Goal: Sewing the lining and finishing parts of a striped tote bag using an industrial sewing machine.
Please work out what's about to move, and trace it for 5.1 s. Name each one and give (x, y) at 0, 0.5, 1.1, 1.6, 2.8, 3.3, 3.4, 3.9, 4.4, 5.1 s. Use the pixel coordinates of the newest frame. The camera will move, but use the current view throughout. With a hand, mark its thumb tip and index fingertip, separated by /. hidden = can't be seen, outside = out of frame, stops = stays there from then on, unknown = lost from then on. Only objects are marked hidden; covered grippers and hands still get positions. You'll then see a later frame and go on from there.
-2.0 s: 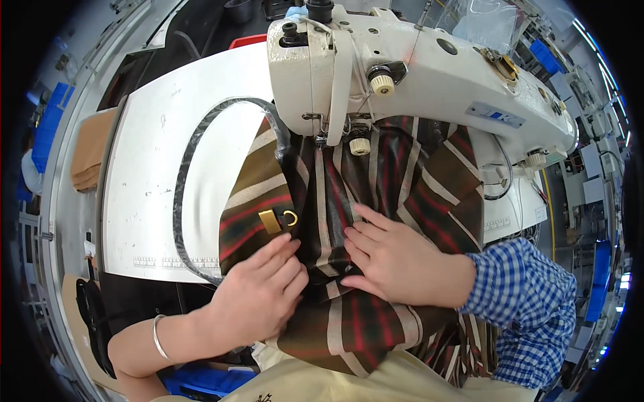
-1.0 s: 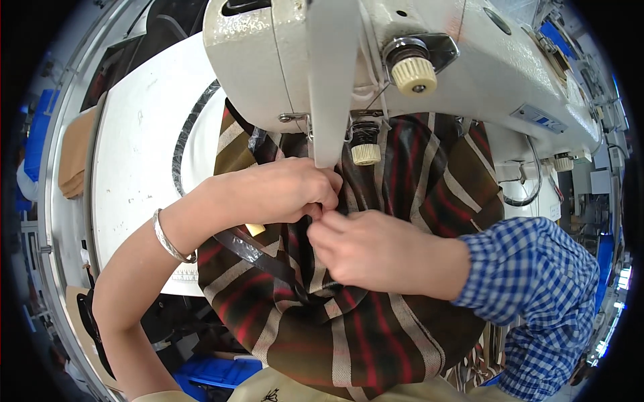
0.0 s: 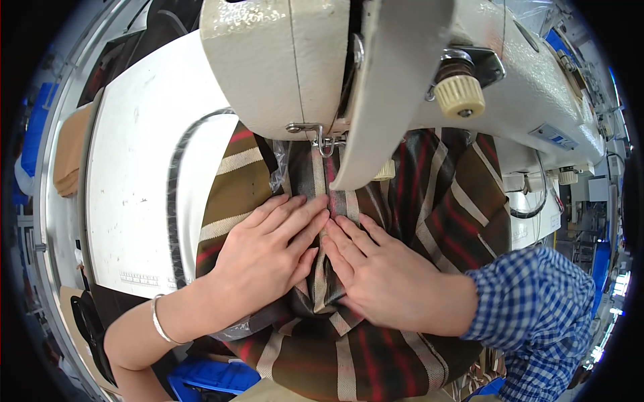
brown striped tote bag: (327, 256) (320, 255) (321, 251) (329, 243) (352, 257) (350, 252) (350, 264) (337, 247) (353, 254) (353, 251)
left hand: (310, 251)/(324, 213) (302, 251)/(324, 211) (300, 226)/(315, 189) (295, 202)/(308, 173) (291, 308)/(277, 294) (297, 307)/(297, 299) (272, 313)/(275, 304) (281, 311)/(299, 290) (294, 318)/(316, 292) (300, 220)/(322, 214)
right hand: (347, 288)/(337, 239) (357, 275)/(335, 237) (354, 240)/(336, 207) (345, 223)/(329, 200) (371, 312)/(363, 291) (380, 296)/(383, 264) (387, 302)/(402, 281) (370, 298)/(348, 269) (376, 314)/(385, 243) (372, 313)/(366, 294)

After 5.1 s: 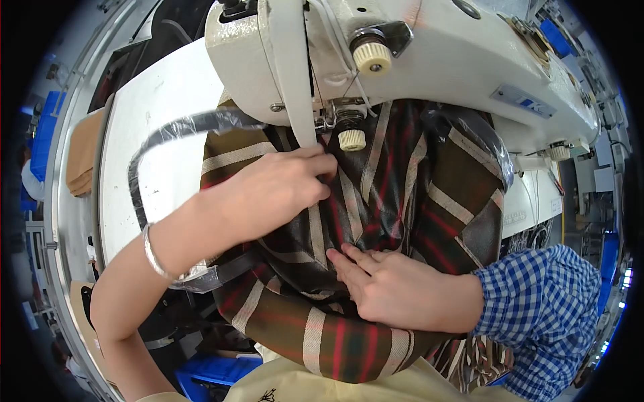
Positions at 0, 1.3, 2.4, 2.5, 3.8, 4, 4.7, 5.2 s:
brown striped tote bag: (347, 231) (355, 213) (316, 247) (316, 246) (311, 228) (313, 225) (335, 222) (332, 219)
left hand: (296, 202)/(317, 197) (309, 192)/(311, 187) (298, 242)/(316, 197) (298, 243)/(316, 198) (281, 186)/(289, 168) (273, 180)/(281, 166) (316, 236)/(279, 196) (294, 262)/(285, 218)
right hand: (368, 293)/(362, 275) (336, 244)/(332, 221) (339, 290)/(326, 230) (339, 289)/(326, 230) (345, 249)/(328, 184) (339, 240)/(318, 207) (339, 236)/(328, 171) (352, 285)/(340, 247)

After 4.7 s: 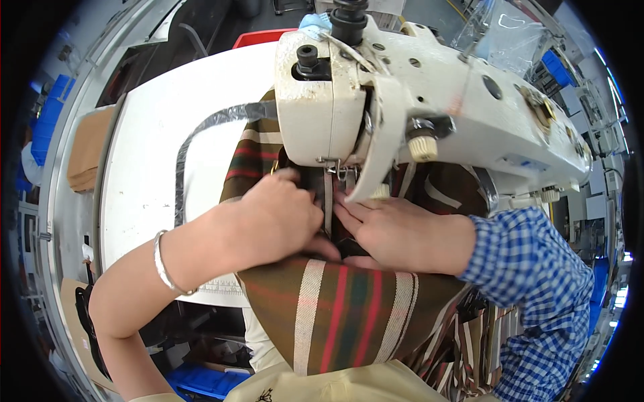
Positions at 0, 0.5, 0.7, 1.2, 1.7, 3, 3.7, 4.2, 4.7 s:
brown striped tote bag: (344, 249) (341, 248) (344, 243) (341, 247) (348, 248) (351, 252) (363, 243) (318, 267) (326, 258)
left hand: (326, 261)/(291, 221) (302, 285)/(299, 243) (302, 299)/(315, 267) (302, 295)/(302, 277) (291, 309)/(310, 284) (308, 222)/(323, 219) (323, 213)/(331, 212) (325, 214)/(337, 206) (309, 246)/(327, 211)
right hand: (347, 262)/(342, 202) (355, 307)/(347, 272) (346, 298)/(338, 264) (355, 299)/(351, 283) (372, 291)/(371, 282) (361, 318)/(344, 286) (339, 251)/(343, 236) (342, 256)/(342, 233) (339, 296)/(339, 236)

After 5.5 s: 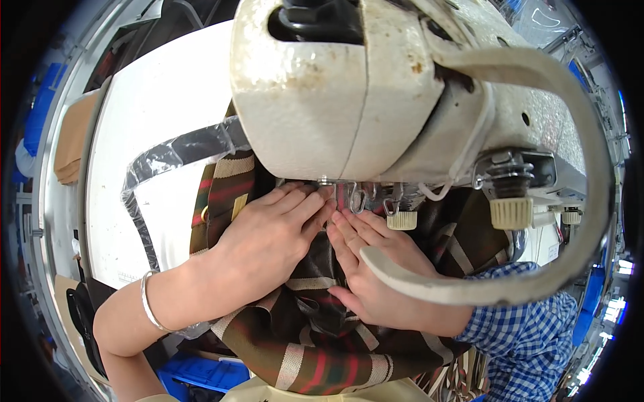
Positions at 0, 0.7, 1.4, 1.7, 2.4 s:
brown striped tote bag: (322, 269) (333, 268) (357, 256) (368, 245) (456, 113)
left hand: (294, 245)/(318, 206) (296, 221)/(321, 192) (224, 354)/(234, 317) (280, 280)/(301, 283) (387, 352)/(323, 301)
right hand: (342, 294)/(343, 234) (367, 245)/(366, 237) (452, 347)/(446, 349) (377, 324)/(375, 318) (394, 201)/(408, 189)

